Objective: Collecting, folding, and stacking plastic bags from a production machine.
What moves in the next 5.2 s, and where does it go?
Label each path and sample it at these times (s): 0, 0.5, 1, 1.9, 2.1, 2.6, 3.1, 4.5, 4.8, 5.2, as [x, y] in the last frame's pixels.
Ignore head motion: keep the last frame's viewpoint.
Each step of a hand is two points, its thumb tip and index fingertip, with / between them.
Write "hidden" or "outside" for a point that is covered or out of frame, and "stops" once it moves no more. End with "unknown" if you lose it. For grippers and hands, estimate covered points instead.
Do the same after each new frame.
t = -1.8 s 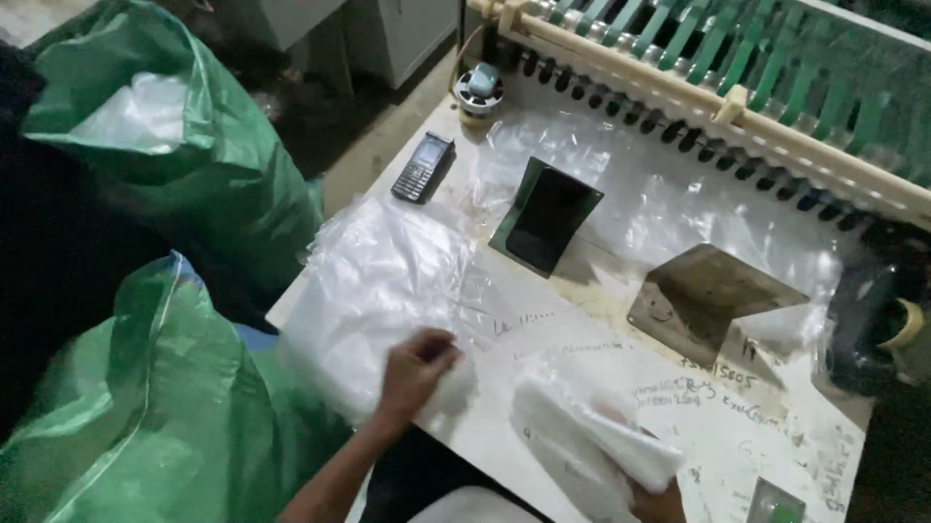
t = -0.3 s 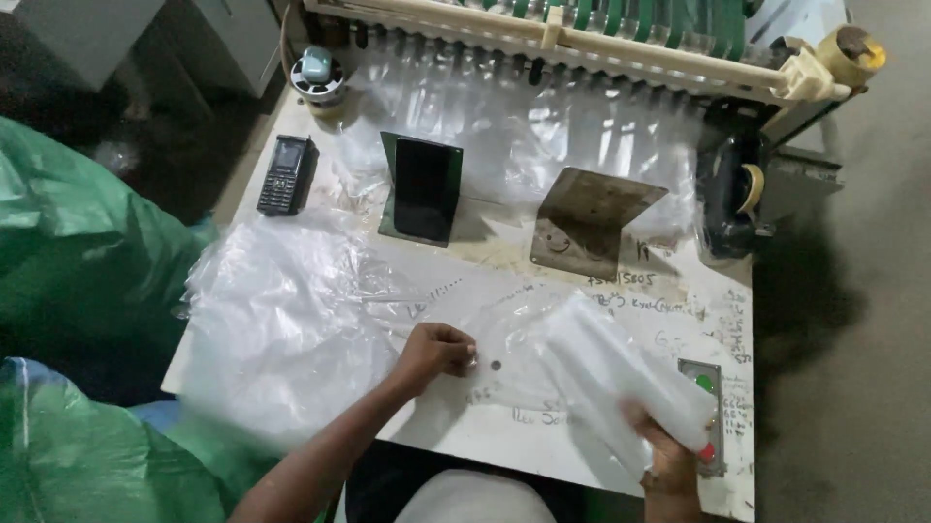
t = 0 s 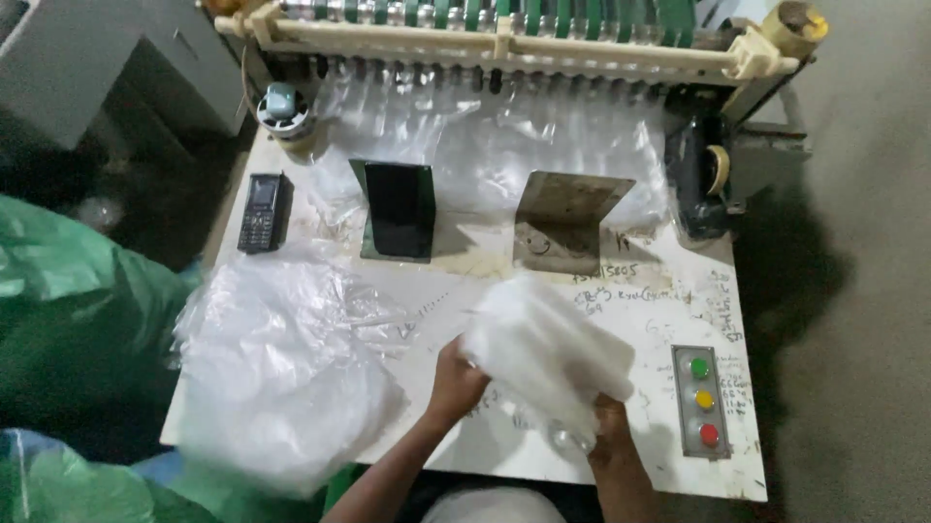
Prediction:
stack of clear plastic bags: [547, 349] [577, 325] [541, 292] [560, 320] [525, 349] [521, 416] [519, 427] [499, 323] [528, 392] outside
single clear plastic bag: [516, 370] [559, 342] [549, 307] [567, 323] [525, 352] [521, 408] [519, 422] [506, 324] [528, 392] outside
left hand: [488, 364]/[487, 365] [526, 353]/[528, 352] [592, 435]/[589, 436] [505, 327]/[512, 294] [508, 365]/[499, 333] [509, 349]/[497, 333] [505, 372]/[494, 362] [542, 351]/[541, 349] [526, 342]/[525, 339] [555, 373]/[550, 372]
right hand: [563, 443]/[556, 396] [581, 369]/[580, 354] [579, 324]/[548, 349] [499, 316]/[515, 271] [533, 336]/[545, 301] [533, 340]/[531, 336] [524, 362]/[534, 377] [548, 341]/[553, 340] [538, 405]/[541, 376] [930, 507]/outside

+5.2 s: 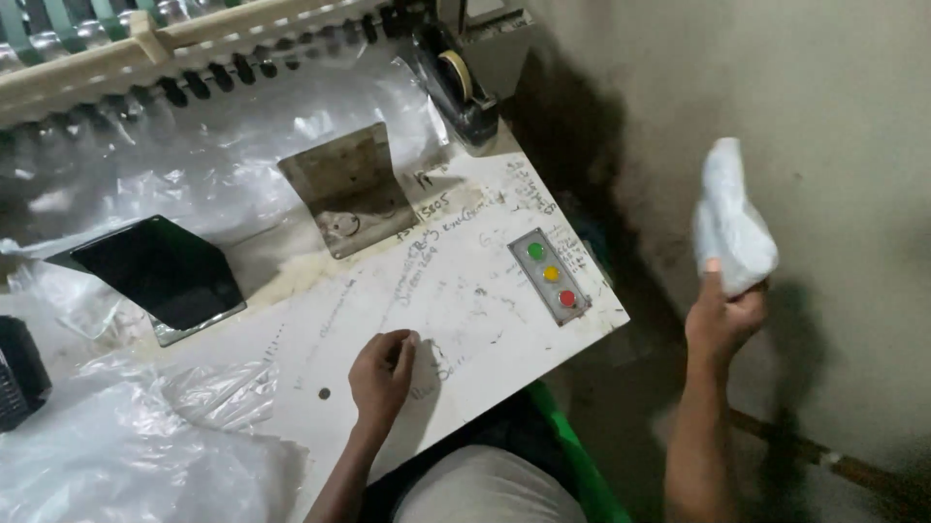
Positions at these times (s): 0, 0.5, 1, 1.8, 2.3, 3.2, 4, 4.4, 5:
stack of clear plastic bags: [124, 196] [124, 196] [124, 196] [102, 201] outside [369, 379] [320, 339] [330, 316] [369, 337]
stack of clear plastic bags: [335, 123] [335, 123] [335, 123] [314, 135] [436, 156] [447, 236] stops
left hand: [411, 340]/[411, 339] [410, 350]/[407, 346] [203, 335]/[190, 327] [83, 215]/[86, 226] outside [321, 356]/[327, 364] [296, 355]/[301, 359] [271, 353]/[291, 344] [147, 507]/outside
right hand: [703, 266]/[724, 262] [657, 292]/[655, 290] [416, 241]/[420, 230] [352, 142]/[376, 125] [476, 198]/[462, 182] [385, 308]/[380, 319] [394, 357]/[349, 320] [346, 330]/[341, 329] [369, 331]/[358, 309]

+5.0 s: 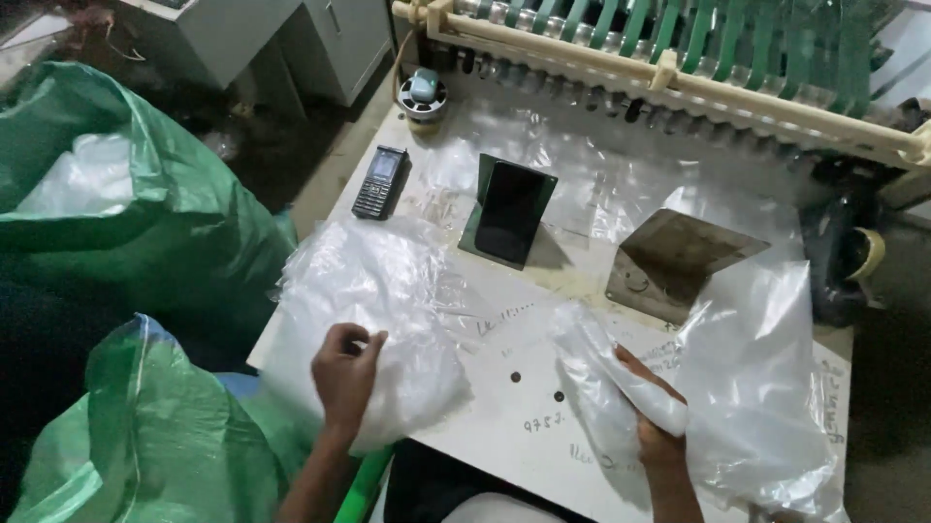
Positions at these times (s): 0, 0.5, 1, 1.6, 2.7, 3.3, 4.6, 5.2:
stack of clear plastic bags: [611, 381] [638, 402] [638, 396] [659, 403] [623, 327] [581, 332] [585, 329] [579, 324]
stack of clear plastic bags: [756, 381] [756, 381] [756, 381] [756, 381] [756, 381] [756, 381] [756, 381] [806, 359]
single clear plastic bag: [381, 320] [558, 354] [594, 394] [571, 371] [635, 328] [606, 353] [616, 332] [610, 327]
left hand: [394, 337]/[376, 335] [532, 330]/[526, 339] [552, 321]/[577, 346] [523, 372]/[521, 369] [638, 405]/[631, 404] [605, 409]/[616, 389] [547, 316]/[545, 288] [718, 389]/[714, 300]
right hand: [615, 376]/[616, 352] [656, 414]/[664, 400] [673, 456]/[640, 396] [661, 420]/[667, 385] [634, 394]/[642, 368] [592, 359]/[632, 323] [823, 342]/[823, 337] [775, 414]/[786, 376]

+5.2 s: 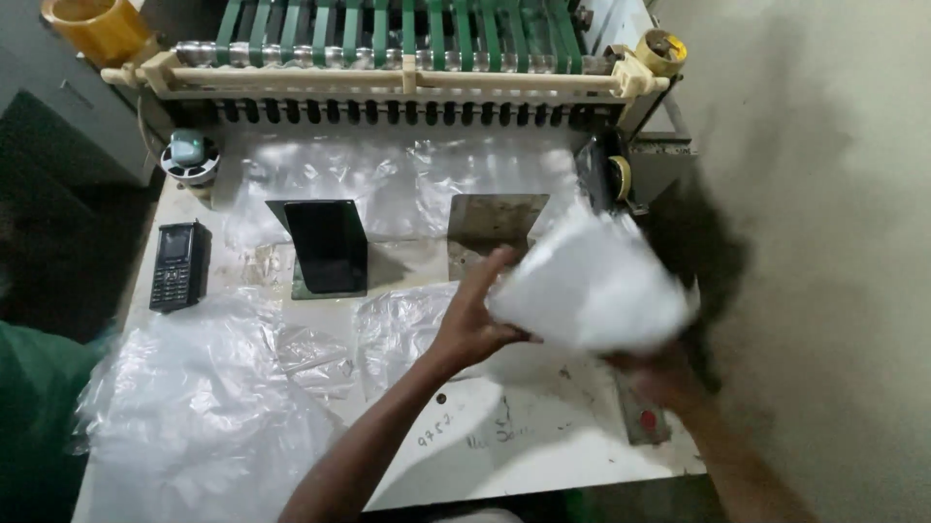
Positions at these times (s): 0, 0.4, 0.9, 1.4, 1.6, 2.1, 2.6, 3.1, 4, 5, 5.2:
stack of clear plastic bags: [594, 283] [499, 384] [488, 416] [423, 333] [416, 346] [456, 328] [436, 343] [452, 369] [605, 355] [470, 370] [505, 370]
single clear plastic bag: hidden hidden hidden hidden hidden hidden hidden [236, 407] [468, 385] [468, 379] [503, 378]
left hand: [535, 342]/[505, 267] [460, 421]/[456, 415] [438, 444]/[428, 356] [393, 353]/[383, 340] [390, 357]/[371, 341] [414, 340]/[399, 304] [396, 334]/[352, 302] [268, 427]/[249, 425] [377, 320]/[437, 337] [429, 371]/[425, 351] [437, 372]/[459, 340]
right hand: [585, 339]/[585, 304] [542, 432]/[551, 397] [519, 432]/[510, 417] [465, 355]/[452, 336] [442, 356]/[454, 323] [386, 342]/[394, 307] [434, 348]/[439, 329] [448, 391]/[436, 359] [622, 398]/[630, 366] [492, 409]/[479, 379] [501, 395]/[493, 360]

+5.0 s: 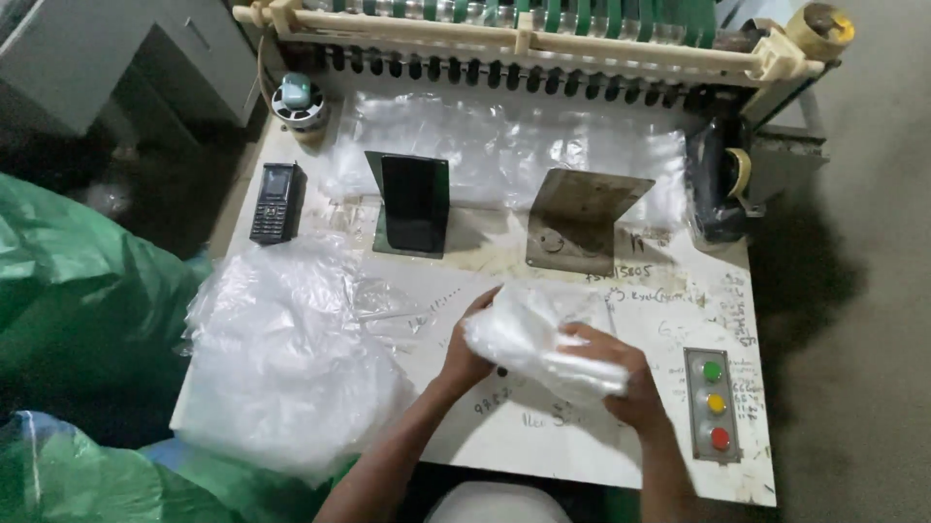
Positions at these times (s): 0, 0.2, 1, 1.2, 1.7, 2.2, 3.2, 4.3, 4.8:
stack of clear plastic bags: [544, 341] [582, 348] [562, 300] [506, 344] [556, 337] [532, 381] [541, 422] [528, 319] [576, 332]
single clear plastic bag: [544, 349] [583, 355] [578, 325] [524, 346] [571, 339] [533, 377] [542, 415] [528, 319] [576, 332]
left hand: [503, 334]/[503, 313] [513, 336]/[543, 308] [628, 442]/[622, 445] [585, 414]/[581, 377] [526, 350]/[525, 301] [514, 373]/[514, 364] [525, 367]/[520, 345] [574, 348]/[572, 348] [567, 353]/[573, 348]
right hand: [565, 383]/[558, 351] [576, 371]/[574, 335] [618, 335]/[606, 316] [584, 329]/[572, 321] [462, 347]/[473, 295] [539, 380]/[525, 356] [539, 361]/[542, 375] [676, 285]/[670, 295] [569, 353]/[574, 370]

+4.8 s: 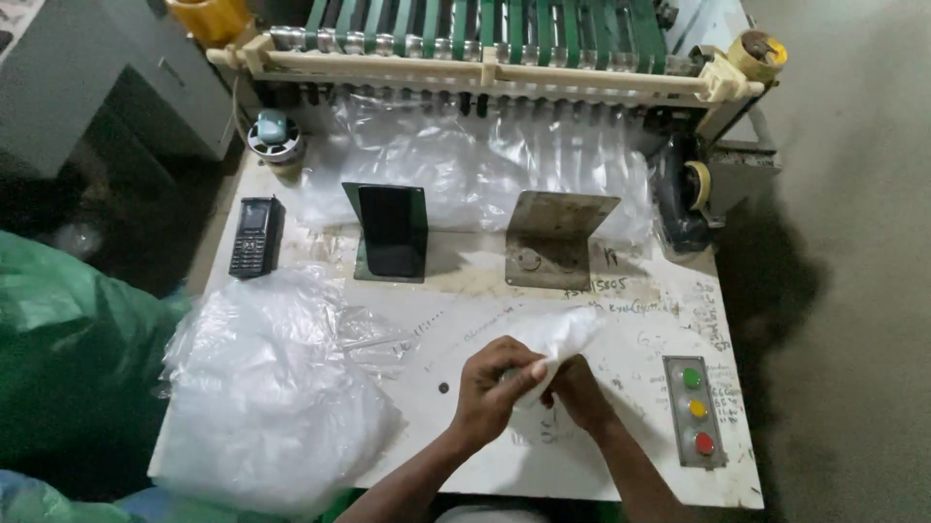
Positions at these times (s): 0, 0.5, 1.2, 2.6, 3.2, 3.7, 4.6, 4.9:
stack of clear plastic bags: [553, 349] [511, 317] [683, 403] hidden hidden hidden hidden hidden
stack of clear plastic bags: [396, 163] [396, 163] [396, 163] [396, 163] [382, 165] [318, 161] [510, 387] [505, 380]
stack of clear plastic bags: [567, 171] [567, 171] [567, 171] [567, 171] [558, 179] [582, 176] [643, 301] [643, 301]
single clear plastic bag: [553, 349] [511, 317] [683, 403] hidden hidden hidden hidden hidden
left hand: [543, 370]/[549, 364] [466, 356]/[462, 336] [570, 377]/[562, 358] [267, 152]/[319, 189] [283, 139]/[331, 153] [316, 190]/[305, 194] [448, 312]/[464, 306] [469, 336]/[470, 339]
right hand: [549, 370]/[554, 387] [483, 324]/[497, 287] [678, 419]/[691, 423] [646, 216]/[645, 231] [632, 178]/[639, 190] [613, 199]/[629, 193] [581, 330]/[553, 322] [529, 331]/[525, 339]

